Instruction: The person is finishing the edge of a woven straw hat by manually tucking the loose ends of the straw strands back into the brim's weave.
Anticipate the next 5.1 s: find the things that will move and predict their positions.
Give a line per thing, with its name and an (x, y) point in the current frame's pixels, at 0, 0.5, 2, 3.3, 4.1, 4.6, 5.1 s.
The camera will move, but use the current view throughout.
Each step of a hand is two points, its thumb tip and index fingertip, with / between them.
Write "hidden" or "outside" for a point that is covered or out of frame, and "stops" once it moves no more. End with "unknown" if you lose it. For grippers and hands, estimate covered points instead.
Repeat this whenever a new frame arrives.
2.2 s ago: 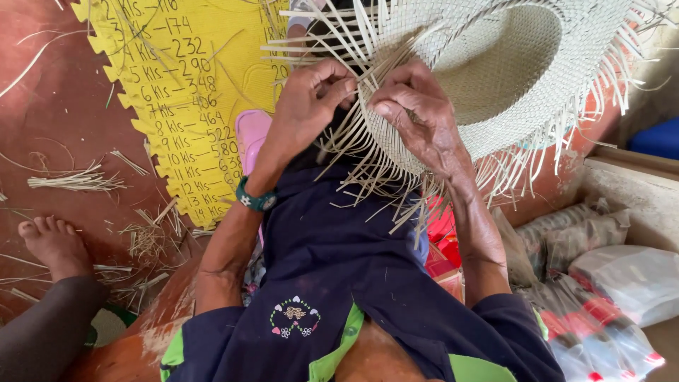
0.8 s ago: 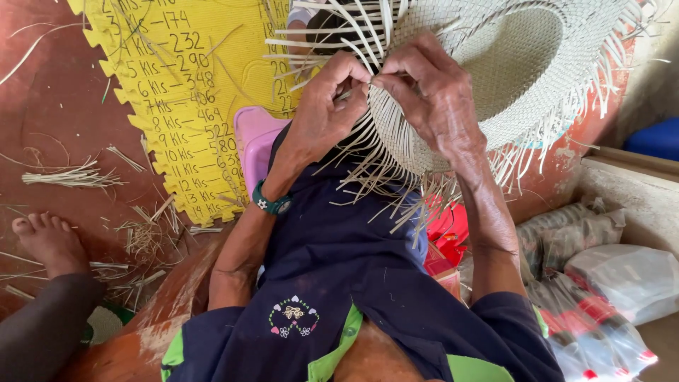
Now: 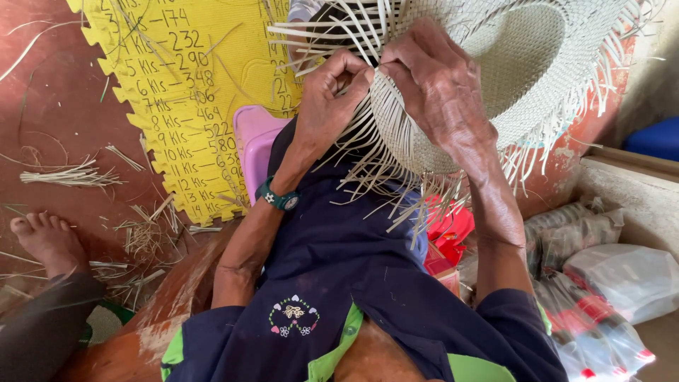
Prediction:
woven straw hat: (493, 72) (500, 70) (495, 64) (503, 65) (499, 48) (516, 41) (489, 33)
left hand: (370, 73)/(367, 85) (369, 69)/(366, 77) (365, 66)/(376, 56) (369, 66)/(376, 73) (366, 70)/(374, 67) (375, 69)/(381, 77) (354, 74)/(353, 85)
right hand: (386, 56)/(392, 63) (403, 69)/(381, 52) (391, 49)/(374, 46) (381, 64)/(363, 60) (373, 50)/(380, 47) (400, 51)/(381, 57) (361, 50)/(357, 41)

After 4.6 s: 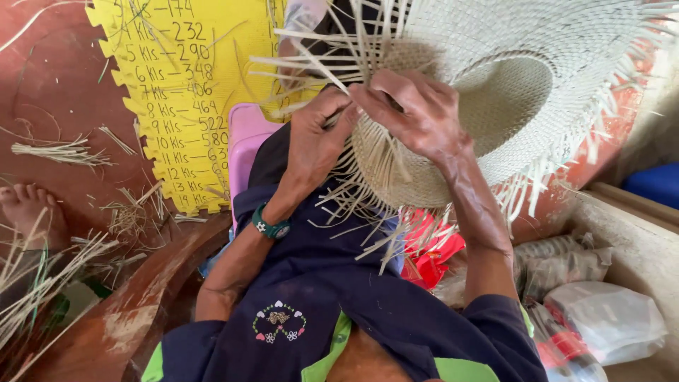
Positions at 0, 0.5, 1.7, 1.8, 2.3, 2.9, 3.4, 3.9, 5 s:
woven straw hat: (490, 95) (457, 89) (426, 93) (430, 94) (421, 93) stops
left hand: (352, 100)/(358, 109) (326, 106)/(325, 116) (320, 98)/(320, 104) (320, 99)/(320, 96) (305, 101)/(300, 115) (298, 108)/(294, 116) (285, 114)/(292, 118) (291, 116)/(291, 128) (301, 114)/(296, 128)
right hand: (377, 87)/(356, 91) (330, 88)/(325, 80) (331, 117)/(311, 99) (323, 114)/(301, 95) (299, 133)/(296, 124) (295, 136)/(311, 132) (295, 120)/(304, 123) (306, 111)/(308, 118) (331, 90)/(333, 93)

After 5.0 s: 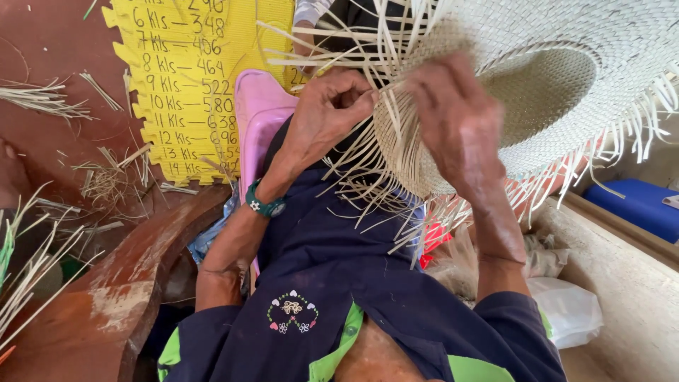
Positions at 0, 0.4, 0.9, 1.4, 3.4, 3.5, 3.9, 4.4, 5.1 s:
left hand: (375, 96)/(367, 111) (383, 99)/(367, 112) (384, 99)/(380, 108) (387, 94)/(397, 97) (398, 88)/(377, 114) (398, 87)/(380, 111) (397, 87)/(404, 75) (401, 83)/(365, 104) (398, 77)/(359, 99)
right hand: (416, 74)/(416, 77) (406, 94)/(392, 73) (391, 85)/(390, 76) (396, 102)/(390, 101) (450, 64)/(442, 48) (418, 63)/(422, 57) (413, 74)/(409, 51) (453, 101)/(494, 58) (411, 91)/(453, 64)

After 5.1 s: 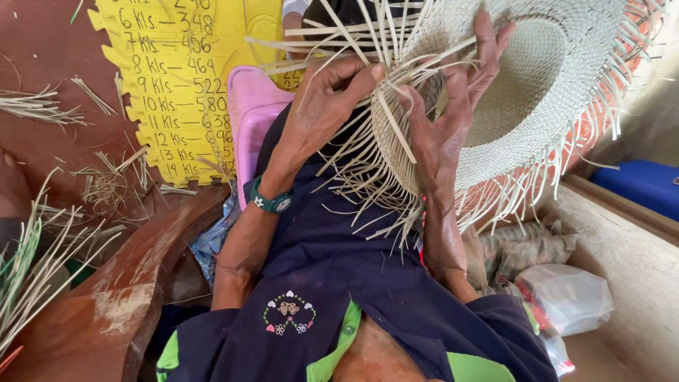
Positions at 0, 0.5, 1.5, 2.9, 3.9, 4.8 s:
left hand: (381, 71)/(342, 96) (372, 102)/(381, 97) (372, 98)/(369, 109) (373, 93)/(374, 86) (376, 83)/(374, 92) (378, 88)/(378, 94)
right hand: (398, 84)/(439, 54) (396, 82)/(428, 65) (390, 76)/(408, 47) (401, 71)/(409, 66) (385, 85)/(392, 81) (395, 69)/(394, 65)

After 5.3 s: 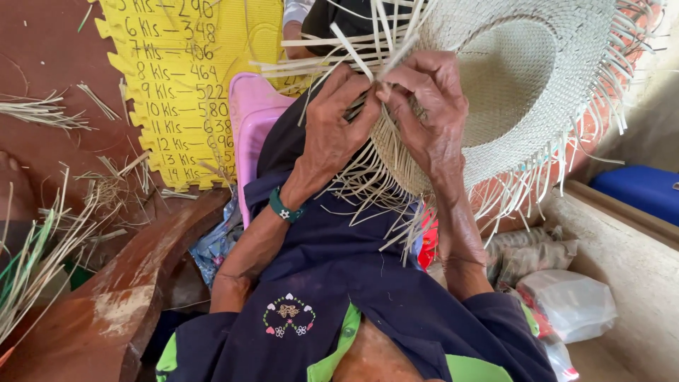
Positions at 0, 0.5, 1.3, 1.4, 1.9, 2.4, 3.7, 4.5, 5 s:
left hand: (376, 88)/(377, 88) (379, 90)/(386, 74) (380, 91)/(377, 83) (380, 90)/(379, 83) (376, 89)/(365, 88) (386, 82)/(360, 97) (371, 97)/(370, 108) (366, 101)/(375, 108) (372, 96)/(371, 110)
right hand: (381, 83)/(386, 70) (383, 83)/(388, 74) (386, 109)/(386, 86) (389, 102)/(379, 81) (386, 95)/(391, 95) (373, 121)/(392, 110) (374, 117)/(386, 111) (384, 90)/(392, 93) (392, 78)/(399, 86)

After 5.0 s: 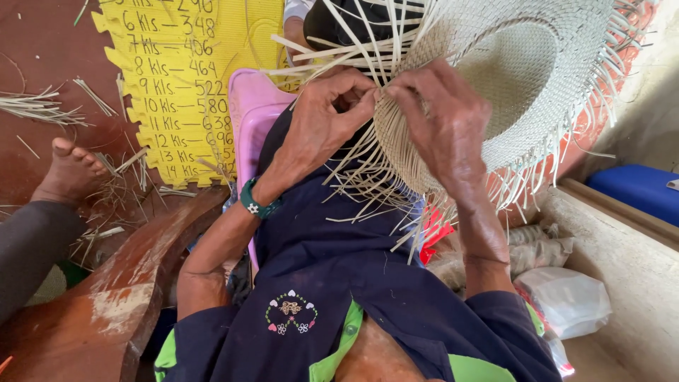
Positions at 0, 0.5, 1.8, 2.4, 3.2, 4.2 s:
left hand: (375, 94)/(375, 107) (372, 91)/(365, 102) (373, 96)/(375, 109) (371, 102)/(370, 113) (385, 96)/(388, 96) (378, 89)/(365, 103)
right hand: (396, 75)/(402, 84) (393, 103)/(383, 86) (379, 76)/(376, 77) (381, 78)/(379, 80) (384, 81)/(382, 80) (389, 76)/(390, 47)

